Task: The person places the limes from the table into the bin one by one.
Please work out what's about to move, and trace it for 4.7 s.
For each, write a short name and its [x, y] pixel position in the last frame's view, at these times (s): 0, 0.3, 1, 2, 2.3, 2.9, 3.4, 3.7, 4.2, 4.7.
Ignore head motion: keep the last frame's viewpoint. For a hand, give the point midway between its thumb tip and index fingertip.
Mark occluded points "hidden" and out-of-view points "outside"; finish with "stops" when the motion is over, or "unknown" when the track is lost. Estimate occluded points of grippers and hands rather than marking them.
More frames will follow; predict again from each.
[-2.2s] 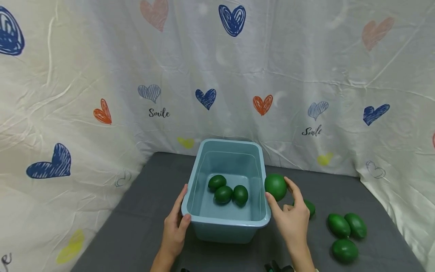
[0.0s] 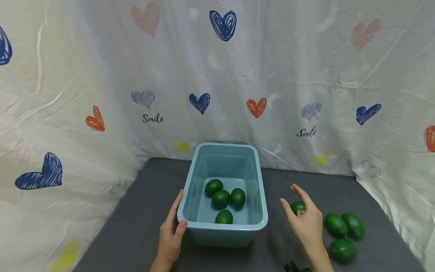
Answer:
right hand: [272, 189] [282, 192] [290, 203] [289, 209] [289, 209] [287, 204] [287, 203] [287, 205] [285, 203] [285, 199]

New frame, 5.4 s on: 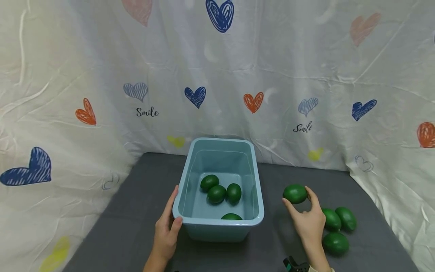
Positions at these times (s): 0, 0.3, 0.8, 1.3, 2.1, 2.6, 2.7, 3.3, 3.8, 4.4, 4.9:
green lime: [295, 193] [293, 191] [287, 187] [279, 183] [262, 182] [255, 186] [252, 187] [241, 208] stops
right hand: [279, 189] [277, 187] [270, 183] [262, 180] [245, 179] [239, 183] [237, 184] [236, 185] [238, 184] [258, 188] [277, 199]

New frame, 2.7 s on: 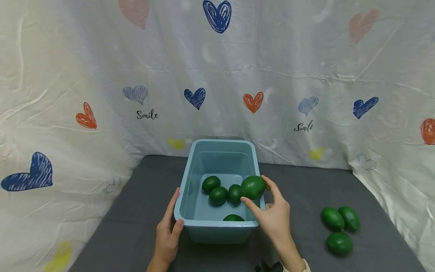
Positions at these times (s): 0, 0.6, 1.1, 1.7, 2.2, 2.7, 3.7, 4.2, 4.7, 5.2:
green lime: [253, 187] [241, 209] stops
right hand: [238, 185] [237, 185] [239, 184] [260, 188] [278, 200] [302, 215] [328, 245] [323, 240] stops

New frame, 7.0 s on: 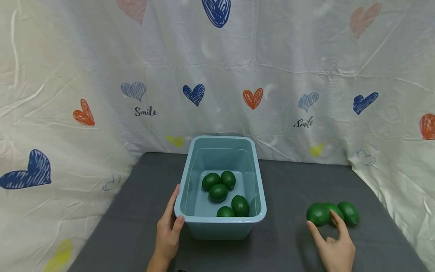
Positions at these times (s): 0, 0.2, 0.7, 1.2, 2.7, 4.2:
green lime: [318, 215] [317, 214] [312, 209] [306, 204] [281, 190] [252, 185]
right hand: [303, 211] [302, 211] [297, 206] [291, 202] [266, 190] [239, 184]

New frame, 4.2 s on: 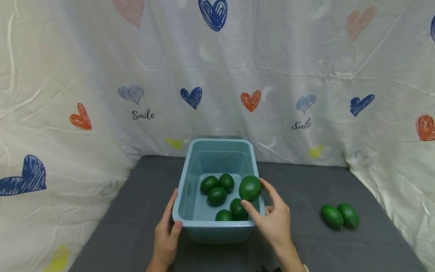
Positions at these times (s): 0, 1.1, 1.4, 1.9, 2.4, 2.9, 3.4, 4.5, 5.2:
green lime: [250, 188] [202, 212] stops
right hand: [237, 187] [260, 192] [275, 194] [299, 198] [310, 203] [314, 208] [317, 211] stops

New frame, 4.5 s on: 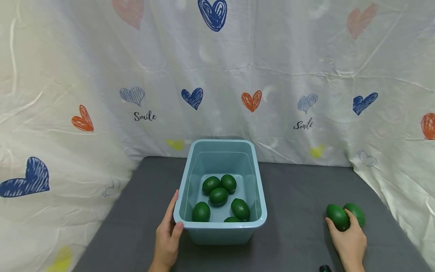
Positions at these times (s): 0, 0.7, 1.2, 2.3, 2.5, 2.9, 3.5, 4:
green lime: [338, 217] [338, 215] [335, 209] [332, 197] [319, 199] [287, 197] [275, 190] [253, 185]
right hand: [321, 211] [321, 209] [317, 203] [311, 192] [300, 194] [270, 193] [256, 186] [236, 184]

